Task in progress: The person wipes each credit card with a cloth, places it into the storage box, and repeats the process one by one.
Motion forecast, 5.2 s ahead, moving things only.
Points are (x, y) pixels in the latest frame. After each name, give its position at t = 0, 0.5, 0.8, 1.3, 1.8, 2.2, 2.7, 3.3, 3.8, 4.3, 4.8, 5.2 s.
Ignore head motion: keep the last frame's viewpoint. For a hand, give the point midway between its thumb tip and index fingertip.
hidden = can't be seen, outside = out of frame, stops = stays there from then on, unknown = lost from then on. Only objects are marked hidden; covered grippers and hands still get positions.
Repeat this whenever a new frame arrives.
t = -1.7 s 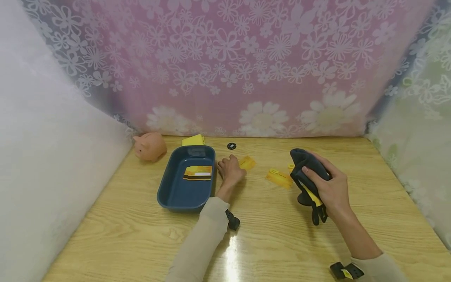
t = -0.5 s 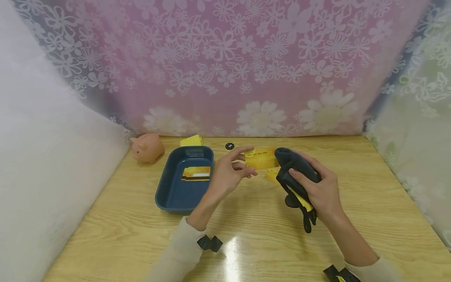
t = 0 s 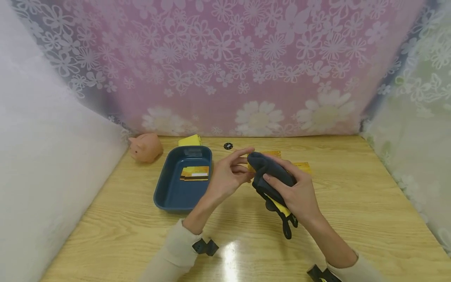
dark grey and yellow cloth: (272, 186) (272, 185) (288, 182) (300, 180) (268, 186) (264, 187) (280, 186) (304, 184) (290, 185) (264, 189) (276, 186) (296, 184)
yellow credit card: (265, 161) (264, 164) (260, 166) (260, 165) (262, 164) (262, 165) (263, 169) (262, 169) (263, 170) (264, 166) (262, 170) (260, 170)
right hand: (271, 166) (271, 168) (285, 164) (298, 161) (266, 168) (262, 171) (278, 168) (303, 166) (289, 167) (262, 172) (275, 169) (293, 165)

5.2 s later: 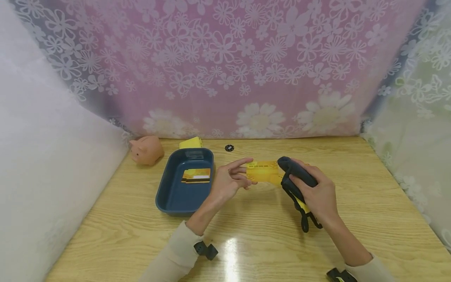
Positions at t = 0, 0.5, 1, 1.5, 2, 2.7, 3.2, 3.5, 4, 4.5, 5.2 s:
dark grey and yellow cloth: (298, 186) (300, 184) (300, 184) (296, 184) (272, 188) (274, 188) (299, 184) (295, 184) (264, 190) (269, 190) (300, 186)
right hand: (295, 167) (298, 164) (298, 163) (294, 164) (270, 170) (273, 172) (297, 165) (293, 164) (262, 173) (268, 173) (299, 169)

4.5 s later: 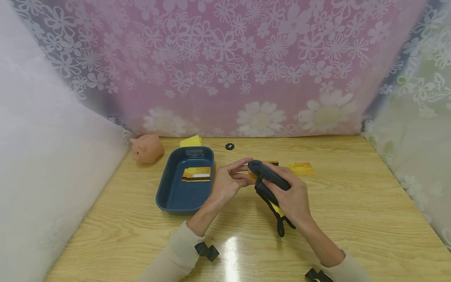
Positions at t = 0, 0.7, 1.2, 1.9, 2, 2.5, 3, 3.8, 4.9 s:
dark grey and yellow cloth: (269, 189) (301, 185) (285, 188) (268, 190) (272, 190) (299, 188) (315, 189) stops
yellow credit card: (264, 169) (260, 172) (261, 171) (262, 172) (263, 172) (258, 172) (210, 158) (198, 174) (200, 174)
left hand: (258, 168) (253, 170) (254, 170) (257, 169) (257, 170) (251, 170) (205, 158) (193, 170) (267, 167)
right hand: (268, 172) (300, 168) (284, 171) (266, 174) (271, 174) (297, 171) (313, 171) (318, 170) (316, 168)

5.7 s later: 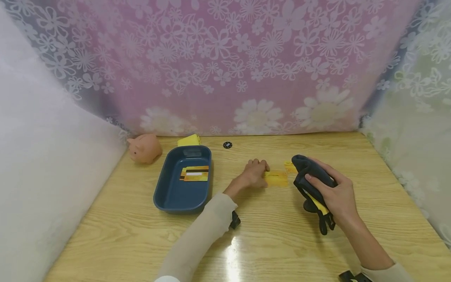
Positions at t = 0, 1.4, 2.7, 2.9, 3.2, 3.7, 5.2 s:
dark grey and yellow cloth: (313, 186) (272, 188) (303, 181) (298, 181) (278, 185) (268, 188) (287, 184)
yellow credit card: (276, 179) (265, 160) (257, 166) (257, 166) (261, 169) (265, 167) (262, 168)
left hand: (273, 177) (259, 162) (251, 167) (252, 167) (257, 169) stops
right hand: (313, 166) (270, 169) (302, 162) (297, 161) (277, 167) (267, 170) (286, 165)

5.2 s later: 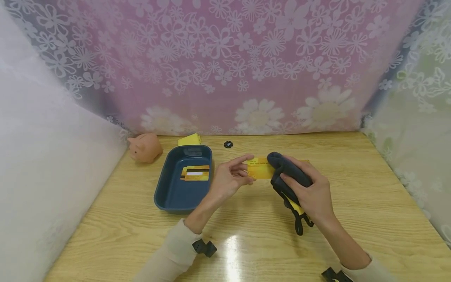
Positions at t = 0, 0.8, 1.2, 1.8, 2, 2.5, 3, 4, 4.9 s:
dark grey and yellow cloth: (288, 184) (281, 187) (306, 183) (309, 181) (309, 180) (308, 180) (294, 183) (283, 183) (290, 184)
right hand: (288, 165) (279, 170) (304, 164) (310, 162) (309, 161) (309, 160) (293, 164) (281, 165) (290, 164)

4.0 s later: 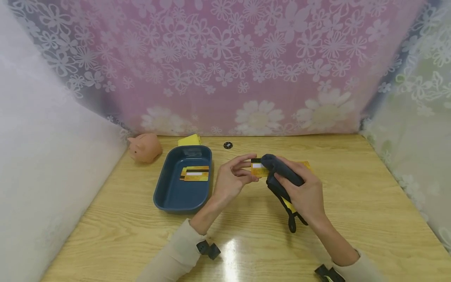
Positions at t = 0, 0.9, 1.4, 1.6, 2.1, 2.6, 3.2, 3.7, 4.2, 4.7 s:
dark grey and yellow cloth: (282, 184) (289, 185) (267, 191) (269, 190) (287, 185) (309, 178) (268, 190) (271, 188) (292, 187) (311, 189)
yellow credit card: (266, 168) (266, 167) (269, 166) (269, 167) (266, 169) (261, 168) (264, 166) (260, 169) (253, 173) (210, 164)
left hand: (262, 166) (260, 166) (261, 166) (262, 166) (259, 167) (255, 167) (257, 166) (255, 167) (246, 171) (205, 164)
right hand: (281, 166) (289, 165) (266, 173) (268, 172) (287, 167) (309, 159) (266, 172) (269, 171) (290, 169) (311, 169)

